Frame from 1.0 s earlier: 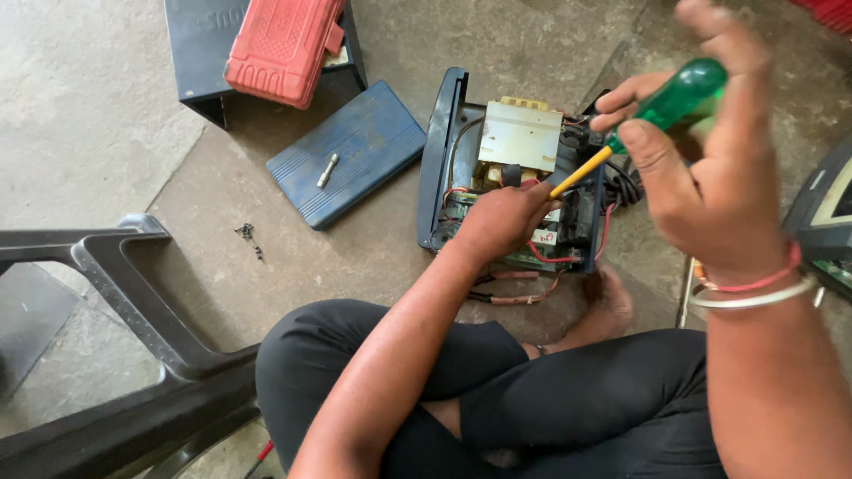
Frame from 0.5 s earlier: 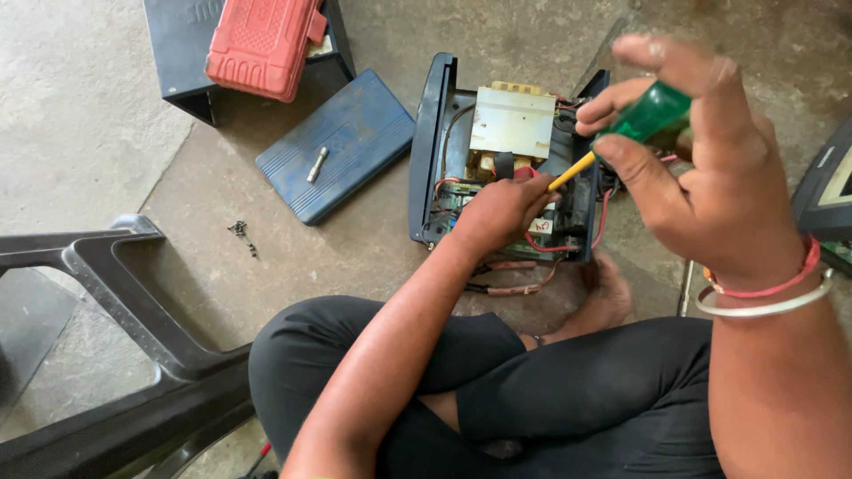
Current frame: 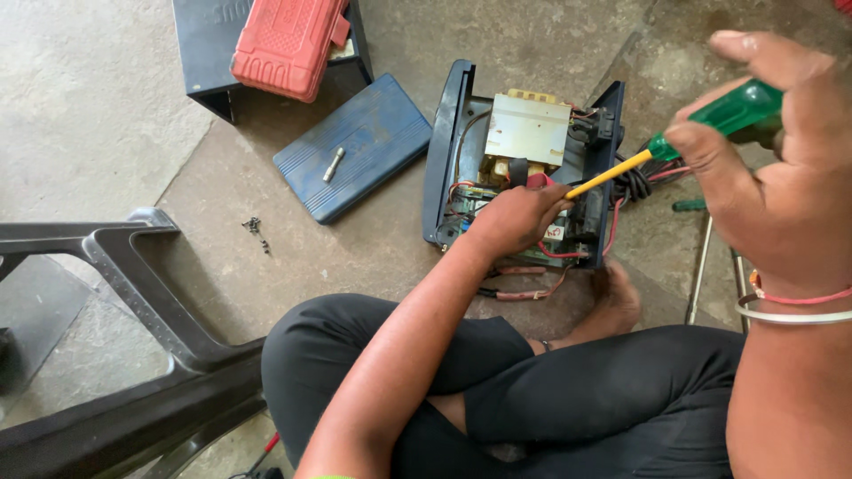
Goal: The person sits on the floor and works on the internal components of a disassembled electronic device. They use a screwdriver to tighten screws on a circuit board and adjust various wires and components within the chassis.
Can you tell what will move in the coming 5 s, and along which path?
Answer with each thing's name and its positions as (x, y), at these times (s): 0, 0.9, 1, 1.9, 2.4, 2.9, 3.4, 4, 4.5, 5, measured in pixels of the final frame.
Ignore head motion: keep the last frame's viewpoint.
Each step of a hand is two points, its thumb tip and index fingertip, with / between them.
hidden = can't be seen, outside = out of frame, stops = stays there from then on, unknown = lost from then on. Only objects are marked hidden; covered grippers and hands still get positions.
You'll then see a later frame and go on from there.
green-handled screwdriver with yellow shaft: (672, 141) (683, 134) (677, 134) (668, 135) (665, 148) (654, 149) (671, 146) (668, 140) (667, 146) (652, 157)
left hand: (566, 207)/(567, 197) (557, 204)/(563, 194) (553, 205)/(563, 194) (540, 213)/(565, 191) (540, 213)/(566, 191) (544, 208)/(565, 193) (562, 207)/(567, 195) (563, 204)/(564, 197) (564, 208)/(571, 199) (564, 210)/(573, 197)
right hand: (673, 128)/(730, 41) (684, 114)/(758, 32) (681, 110)/(748, 32) (683, 118)/(742, 29) (695, 125)/(733, 56) (675, 128)/(703, 53) (693, 117)/(719, 53) (696, 101)/(721, 42) (687, 114)/(716, 69) (665, 127)/(687, 74)

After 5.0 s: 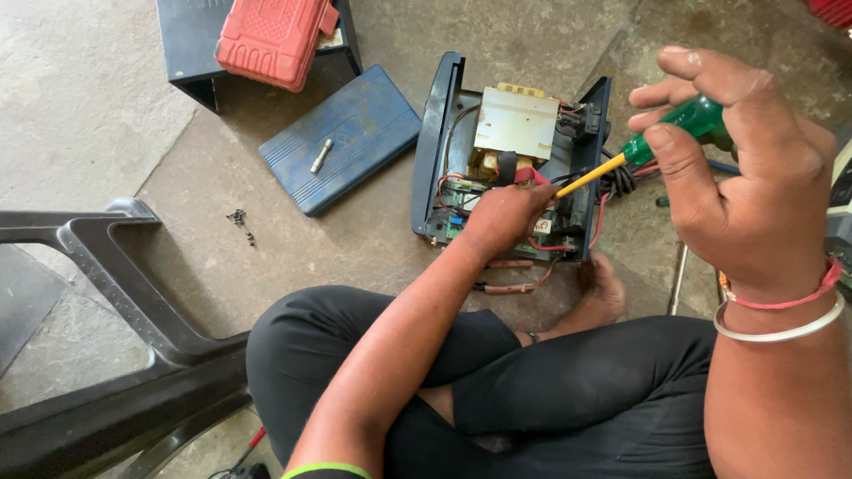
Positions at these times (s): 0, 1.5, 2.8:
green-handled screwdriver with yellow shaft: (640, 149) (679, 119) (692, 121)
right hand: (653, 119)/(676, 67) (704, 106)/(772, 23) (708, 87)/(773, 24)

